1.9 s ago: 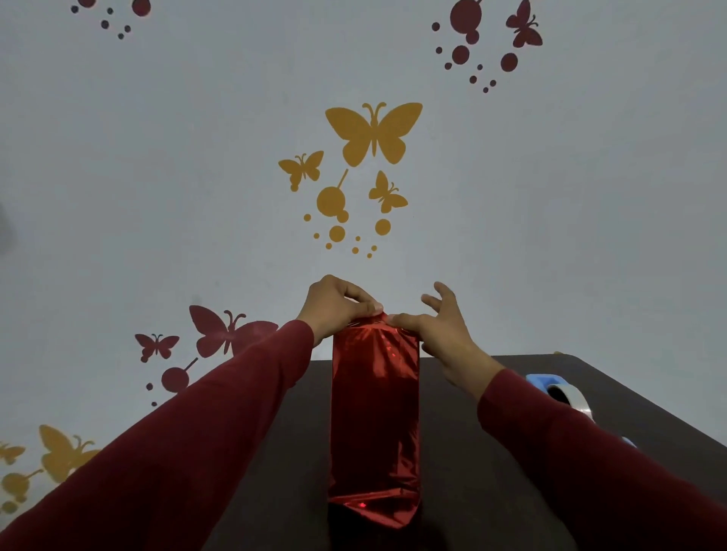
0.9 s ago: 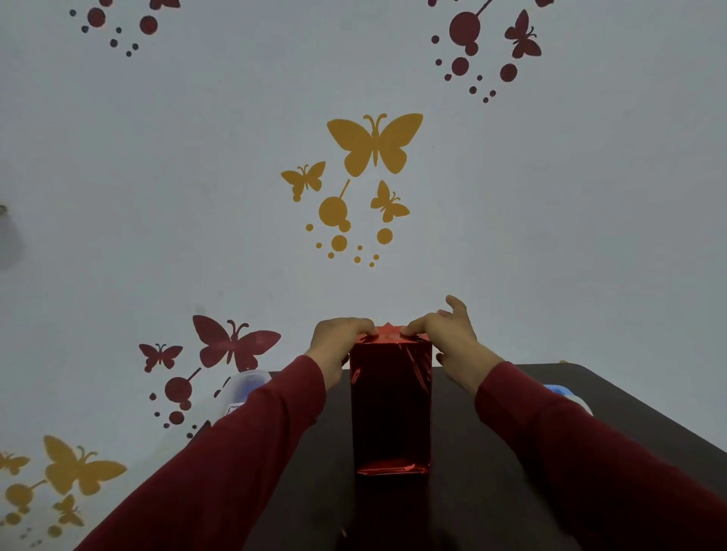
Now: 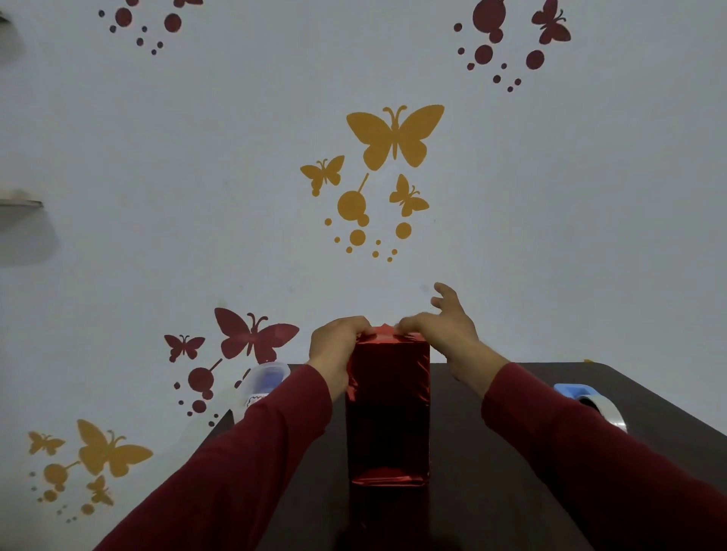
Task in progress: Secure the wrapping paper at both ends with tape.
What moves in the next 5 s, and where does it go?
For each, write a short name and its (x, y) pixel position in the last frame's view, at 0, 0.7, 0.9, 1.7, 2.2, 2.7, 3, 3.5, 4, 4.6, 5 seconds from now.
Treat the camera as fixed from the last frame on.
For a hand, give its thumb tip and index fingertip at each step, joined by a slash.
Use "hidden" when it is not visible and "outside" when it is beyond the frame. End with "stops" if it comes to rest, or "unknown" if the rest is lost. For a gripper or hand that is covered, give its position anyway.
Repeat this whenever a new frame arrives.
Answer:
left hand: (376, 335)/(373, 328) (377, 337)/(376, 332) (375, 337)/(375, 332) (376, 336)/(376, 331) (377, 338)/(370, 335) (384, 331)/(373, 327) (385, 329)/(375, 322) (380, 336)/(367, 324) (380, 335)/(370, 328) (377, 314)/(369, 325) (356, 326)/(366, 328)
right hand: (397, 321)/(435, 282) (396, 300)/(405, 277) (392, 311)/(393, 289) (377, 303)/(373, 289) (391, 318)/(387, 312) (383, 311)/(381, 303) (379, 291)/(381, 284) (380, 314)/(378, 304) (386, 324)/(388, 321) (392, 331)/(382, 319) (400, 323)/(390, 318)

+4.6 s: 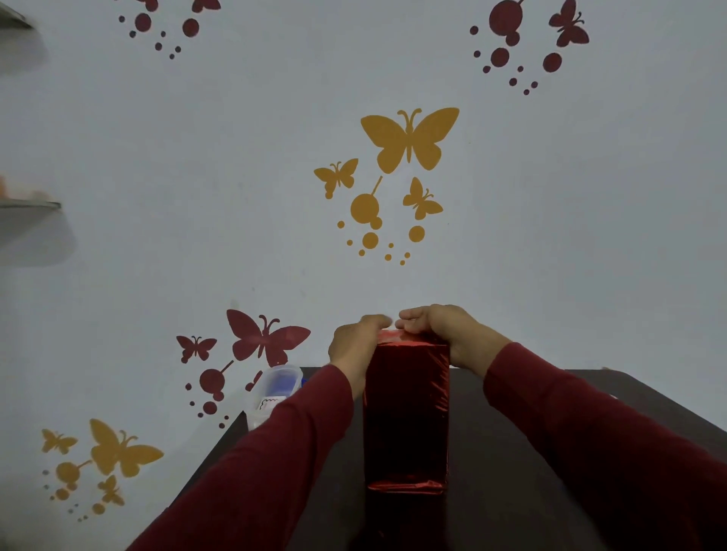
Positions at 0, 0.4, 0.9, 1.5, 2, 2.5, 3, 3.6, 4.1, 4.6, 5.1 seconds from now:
box wrapped in shiny red paper: (407, 412) (406, 413) (410, 413) (418, 400) (425, 412) (429, 410) (432, 413) (428, 411) (423, 417) (424, 397) (424, 397)
left hand: (395, 317)/(385, 328) (373, 330)/(382, 332) (383, 406)/(367, 366) (362, 362)/(372, 391) (444, 360)/(437, 315) (462, 330)/(456, 295) (378, 313)/(391, 307) (413, 331)/(414, 308) (501, 303)/(500, 303) (607, 426)/(619, 405) (693, 509)/(640, 416)
right hand: (409, 335)/(398, 323) (417, 327)/(406, 322) (425, 386)/(447, 347) (457, 380)/(435, 389) (409, 431)/(441, 381) (411, 431)/(443, 379) (411, 434)/(443, 382) (410, 433)/(441, 382) (409, 437)/(447, 383) (642, 434)/(633, 433) (651, 466)/(659, 477)

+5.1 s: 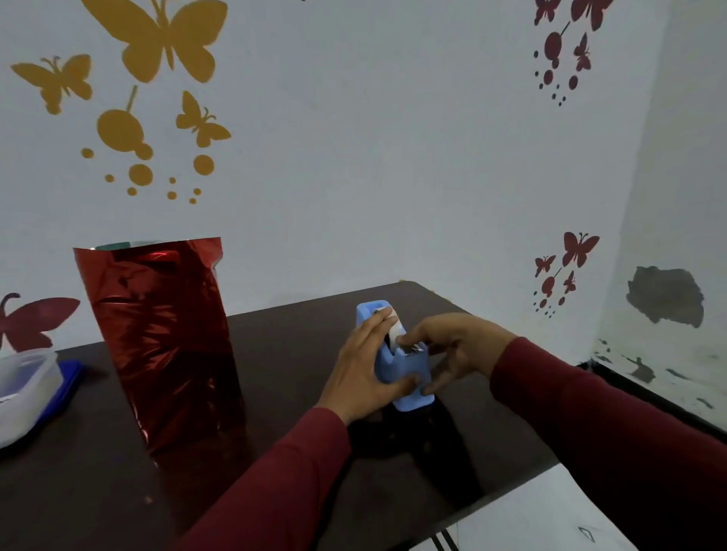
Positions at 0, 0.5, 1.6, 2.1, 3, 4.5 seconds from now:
box wrapped in shiny red paper: (165, 339) (165, 339) (165, 339) (165, 339) (165, 339) (174, 355)
left hand: (418, 372)/(392, 313) (424, 383)/(395, 311) (421, 346)/(420, 321) (407, 334)/(419, 319) (97, 197)/(102, 183) (146, 297)/(148, 278)
right hand: (397, 350)/(405, 356) (405, 339)/(405, 339) (453, 322)/(427, 358) (444, 296)/(405, 336) (231, 236)/(250, 211) (160, 271)/(170, 257)

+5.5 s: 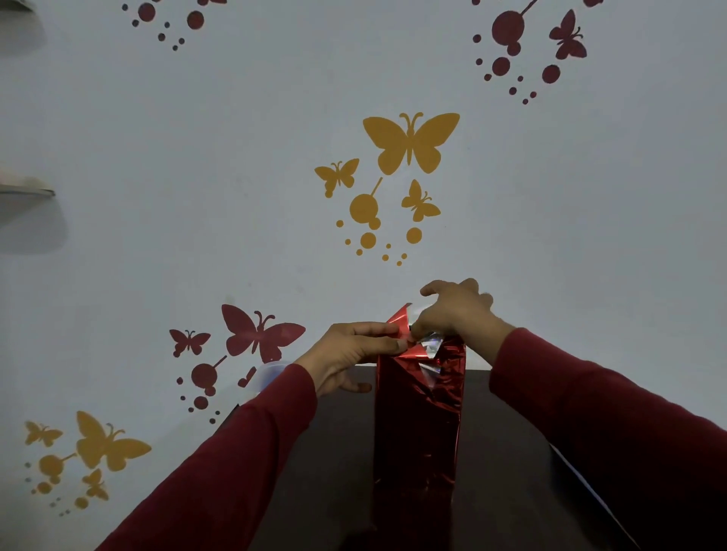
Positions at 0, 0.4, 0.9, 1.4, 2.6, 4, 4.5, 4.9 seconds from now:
box wrapped in shiny red paper: (419, 409) (417, 405) (418, 405) (419, 398) (434, 393) stops
left hand: (406, 351)/(402, 332) (406, 352)/(401, 334) (405, 352)/(402, 333) (395, 316)/(397, 310) (663, 492)/(619, 415) (675, 471)/(672, 437) (683, 444)/(694, 423) (577, 358)/(573, 342)
right hand: (410, 336)/(424, 291) (403, 326)/(417, 302) (406, 332)/(422, 302) (479, 301)/(480, 303) (643, 458)/(635, 461) outside/(698, 495) (715, 416)/(658, 447) (585, 374)/(584, 338)

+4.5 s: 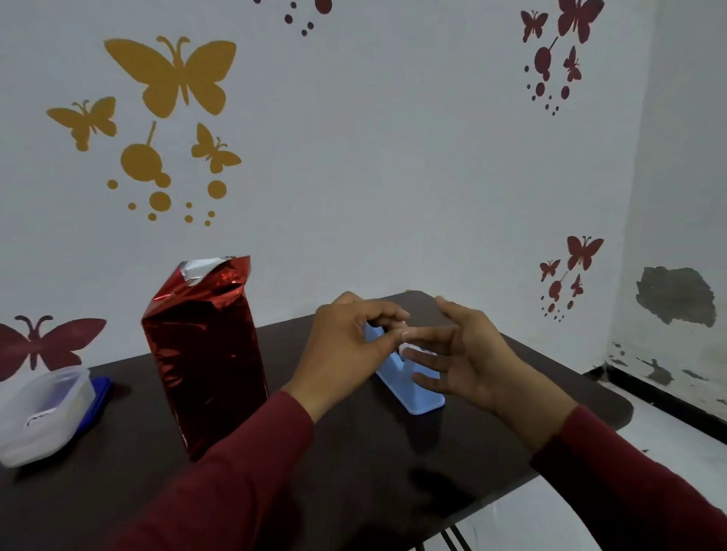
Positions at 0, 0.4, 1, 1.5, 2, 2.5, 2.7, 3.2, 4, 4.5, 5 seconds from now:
left hand: (405, 331)/(407, 313) (319, 283)/(316, 270) (241, 292)/(225, 248) (234, 281)/(227, 245) (222, 233)/(240, 214) (221, 233)/(229, 230) (231, 282)/(222, 266) (214, 290)/(224, 252) (210, 284)/(221, 277) (213, 291)/(223, 283) (220, 299)/(224, 277)
right hand: (432, 303)/(400, 339) (328, 296)/(330, 264) (276, 284)/(303, 246) (240, 288)/(277, 264) (251, 291)/(276, 268) (252, 290)/(273, 267) (242, 282)/(267, 273) (236, 290)/(260, 280) (212, 298)/(262, 276) (215, 299)/(253, 271) (217, 300)/(261, 264)

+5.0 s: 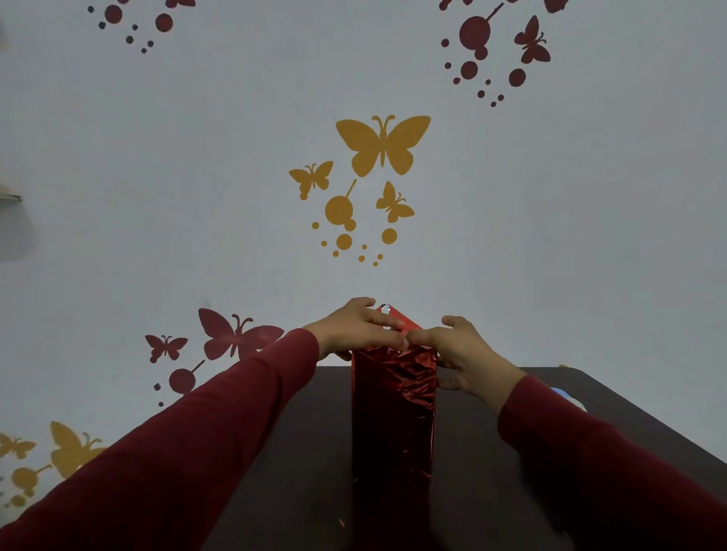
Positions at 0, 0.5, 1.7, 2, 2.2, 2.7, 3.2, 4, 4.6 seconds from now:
left hand: (408, 342)/(409, 321) (412, 347)/(403, 327) (408, 353)/(401, 332) (407, 354)/(400, 331) (408, 355)/(400, 331) (407, 357)/(401, 329) (406, 356)/(400, 332) (609, 482)/(593, 423) (620, 501)/(561, 398)
right hand: (404, 342)/(437, 314) (402, 327)/(434, 310) (386, 336)/(414, 305) (389, 341)/(413, 289) (388, 343)/(417, 291) (384, 337)/(407, 304) (395, 321)/(422, 314) (617, 425)/(621, 452) (593, 427)/(589, 435)

